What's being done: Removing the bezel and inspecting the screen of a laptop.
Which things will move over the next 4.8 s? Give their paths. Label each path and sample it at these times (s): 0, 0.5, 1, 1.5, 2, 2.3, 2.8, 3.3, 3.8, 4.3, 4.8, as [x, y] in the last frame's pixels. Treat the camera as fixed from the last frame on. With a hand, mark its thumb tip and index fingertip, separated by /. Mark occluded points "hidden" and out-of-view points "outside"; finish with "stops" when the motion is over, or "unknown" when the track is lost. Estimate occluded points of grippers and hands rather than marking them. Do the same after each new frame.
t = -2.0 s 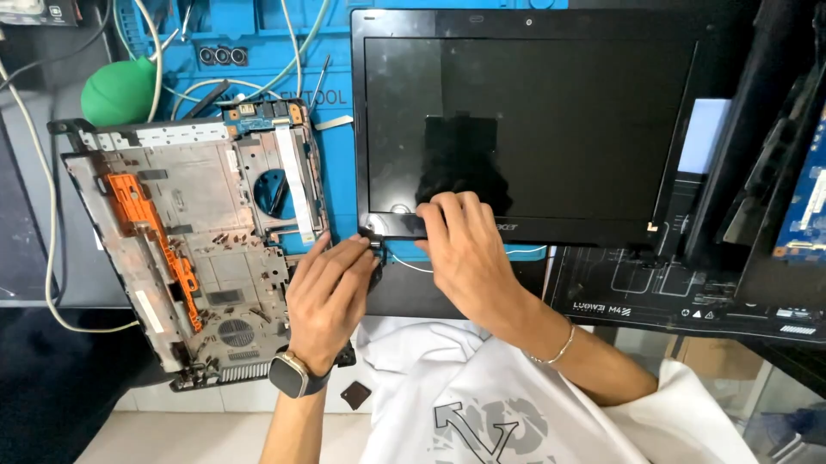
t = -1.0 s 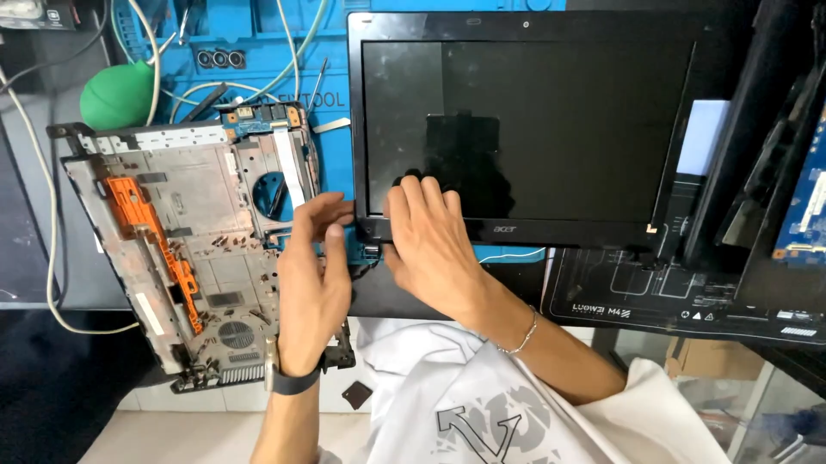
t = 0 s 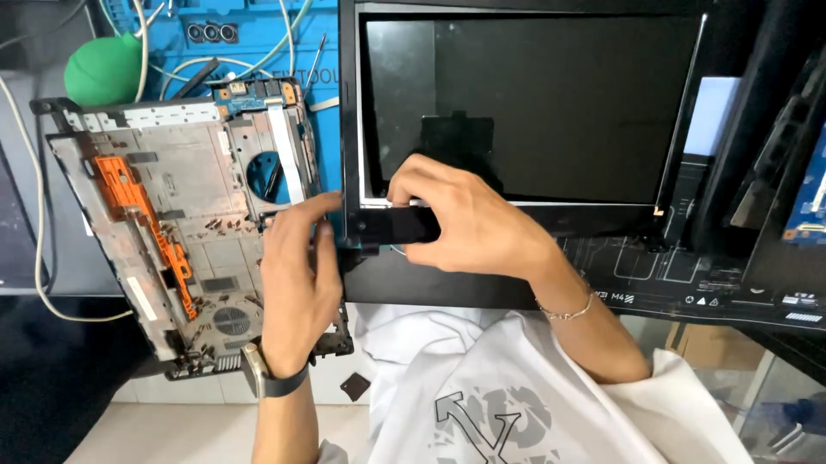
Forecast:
black Acer screen bezel: [506, 223] [512, 206] [514, 203] [509, 198] [509, 196] [510, 197] [507, 197] [507, 196] [509, 195] stops
left hand: [315, 219]/[326, 196] [385, 256]/[370, 246] [383, 257]/[380, 248] [390, 251]/[382, 244] [387, 250]/[376, 243] [391, 245]/[381, 239] [385, 249]/[379, 234] [388, 249]/[377, 236] [389, 263]/[378, 230] stops
right hand: [411, 245]/[407, 204] [419, 218]/[411, 185] [403, 220]/[378, 175] [394, 223]/[378, 194] [388, 220]/[388, 210] [392, 229]/[388, 215] [408, 233]/[383, 216] [411, 234]/[378, 217] [415, 230]/[380, 218] [411, 232]/[382, 217] [388, 239]/[382, 217]

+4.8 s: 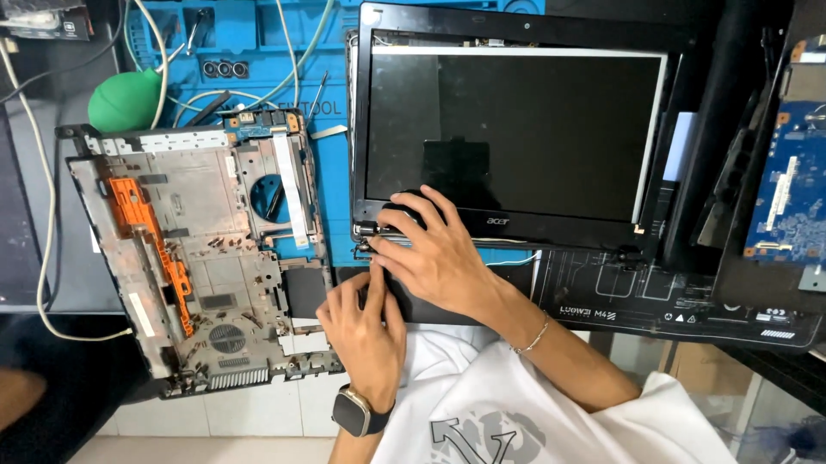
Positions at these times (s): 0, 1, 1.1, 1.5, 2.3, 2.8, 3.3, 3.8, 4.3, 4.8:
left hand: [384, 292]/[376, 259] [379, 289]/[376, 266] [380, 288]/[377, 263] [386, 280]/[378, 266] [391, 280]/[379, 267] [389, 283]/[379, 269] [382, 280]/[369, 263] [380, 273]/[367, 262] [380, 280]/[371, 265] [388, 283]/[372, 258]
right hand: [381, 264]/[375, 244] [380, 261]/[373, 244] [382, 264]/[373, 244] [394, 263]/[375, 246] [393, 262]/[393, 255] [392, 268]/[391, 261] [383, 259]/[386, 252] stops

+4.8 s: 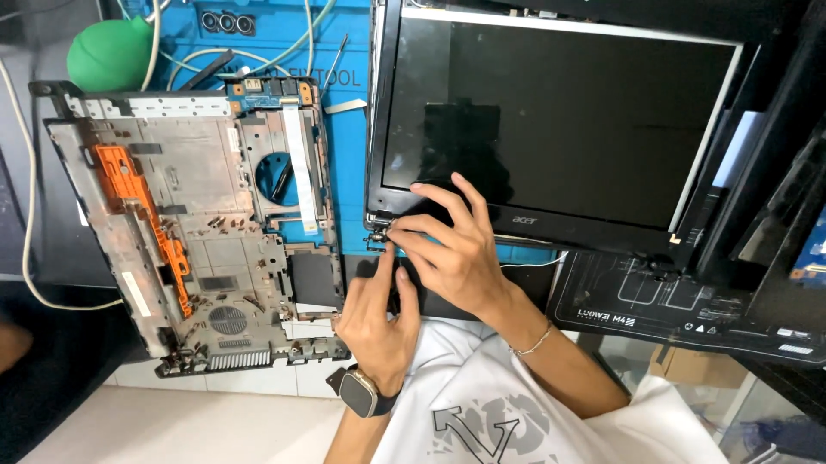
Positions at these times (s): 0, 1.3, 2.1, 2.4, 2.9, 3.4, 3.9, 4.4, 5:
left hand: [401, 271]/[387, 244] [400, 271]/[392, 242] [380, 252]/[377, 231] [384, 259]/[387, 236] [393, 257]/[379, 223] [403, 276]/[389, 229] [401, 264]/[394, 229] [406, 270]/[391, 233] [405, 271]/[389, 226]
right hand: [406, 244]/[395, 234] [432, 268]/[406, 226] [440, 259]/[402, 232] [439, 258]/[399, 233] [435, 260]/[398, 231] [436, 263]/[402, 231] [477, 271]/[466, 249] [442, 278]/[424, 230] [441, 270]/[422, 225]

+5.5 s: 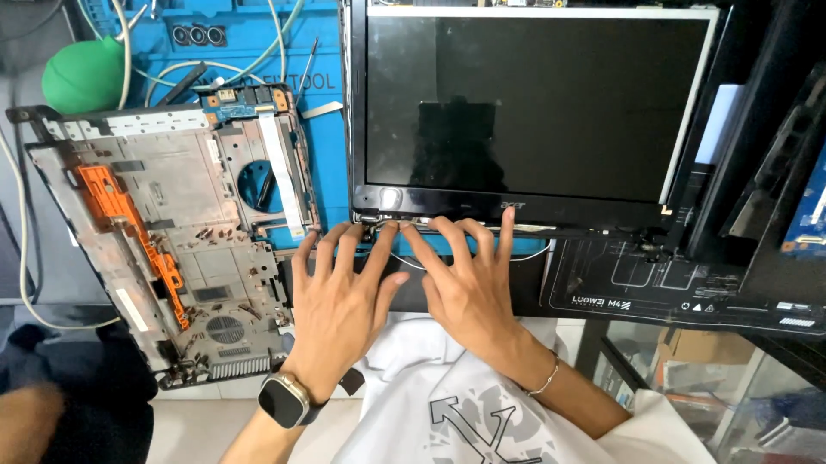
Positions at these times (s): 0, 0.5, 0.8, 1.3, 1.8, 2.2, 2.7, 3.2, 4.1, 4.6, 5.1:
black and white display cable bundle: [391, 232] [393, 232] [395, 232] [438, 233] [451, 229] stops
left hand: [404, 276]/[390, 223] [392, 263]/[389, 221] [396, 270]/[391, 225] [428, 274]/[421, 238] [440, 266]/[434, 222] [440, 266]/[442, 223] [447, 263]/[445, 219] [447, 260]/[443, 218] [460, 266]/[445, 219] [459, 269]/[442, 217] [440, 269]/[431, 222]
right hand: [431, 272]/[407, 226] [432, 272]/[408, 224] [449, 276]/[429, 235] [492, 259]/[479, 230] [474, 237]/[476, 229] [469, 229]/[476, 227] [469, 229]/[475, 226] [470, 251]/[460, 221] [471, 257]/[462, 218] [479, 266]/[469, 225] [489, 264]/[476, 221]

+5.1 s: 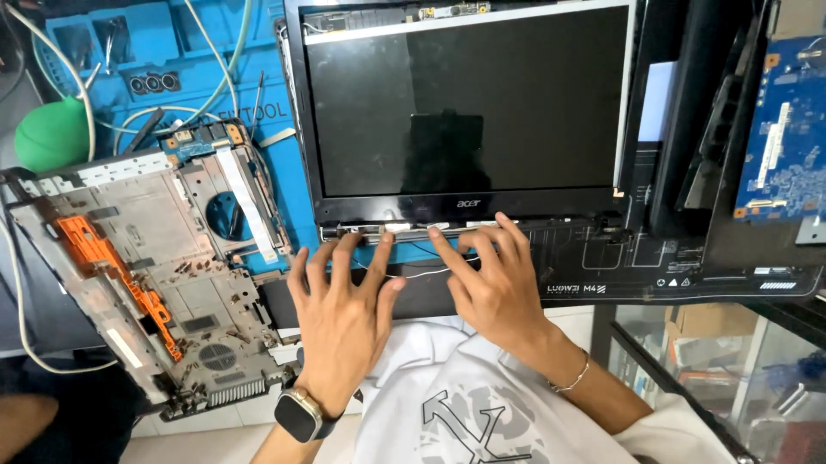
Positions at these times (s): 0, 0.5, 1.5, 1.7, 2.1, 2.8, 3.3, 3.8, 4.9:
black and white display cable bundle: [412, 236] [425, 234] [450, 227] [454, 224] [452, 224] [442, 228] [428, 235] [424, 236] [429, 224]
left hand: [402, 282]/[389, 237] [401, 273]/[388, 234] [460, 279]/[444, 229] [462, 281]/[447, 227] [462, 288]/[448, 234] [456, 295]/[443, 249] [395, 285]/[382, 256] [398, 285]/[386, 246] [380, 237]/[382, 214]
right hand: [455, 270]/[434, 230] [523, 252]/[506, 226] [489, 273]/[478, 234] [489, 272]/[480, 230] [489, 241]/[480, 217] [481, 230]/[484, 221] [479, 233]/[484, 225] [485, 237]/[478, 226] [476, 229]/[473, 214]

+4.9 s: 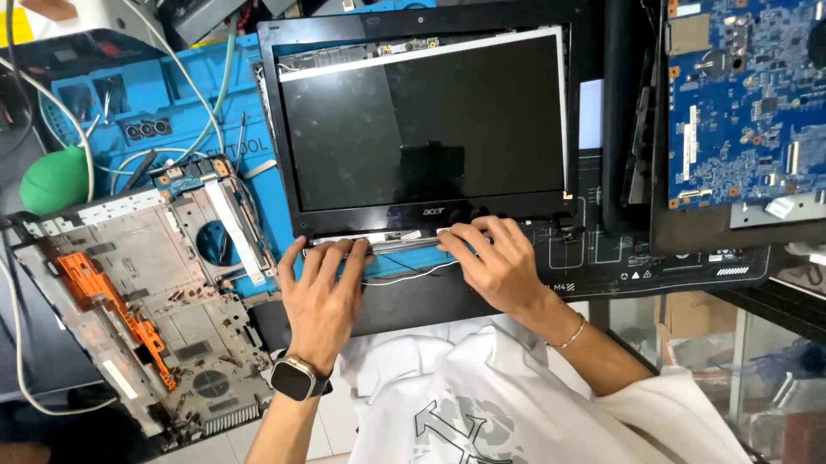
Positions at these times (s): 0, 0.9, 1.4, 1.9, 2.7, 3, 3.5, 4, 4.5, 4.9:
black Acer screen bezel: [434, 211] [439, 194] [437, 196] [431, 197] stops
laptop LCD screen in its lid: [426, 128] [426, 109] [426, 111] stops
black and white display cable bundle: [405, 245] [416, 226] [433, 227] [432, 222] [430, 222] stops
left hand: [361, 260]/[361, 239] [393, 242]/[389, 221] [407, 242]/[414, 224] [418, 230]/[421, 217] [405, 249]/[419, 218] [402, 251]/[419, 215] [397, 252]/[417, 220] [400, 247]/[418, 216] [397, 247]/[416, 217] [410, 243]/[421, 219]
right hand: [449, 246]/[443, 233] [460, 224]/[454, 215] [516, 214]/[520, 200] [473, 219]/[472, 211] [444, 219]/[446, 214] [442, 221]/[444, 214] [446, 233]/[439, 220] [454, 245]/[436, 219] stops

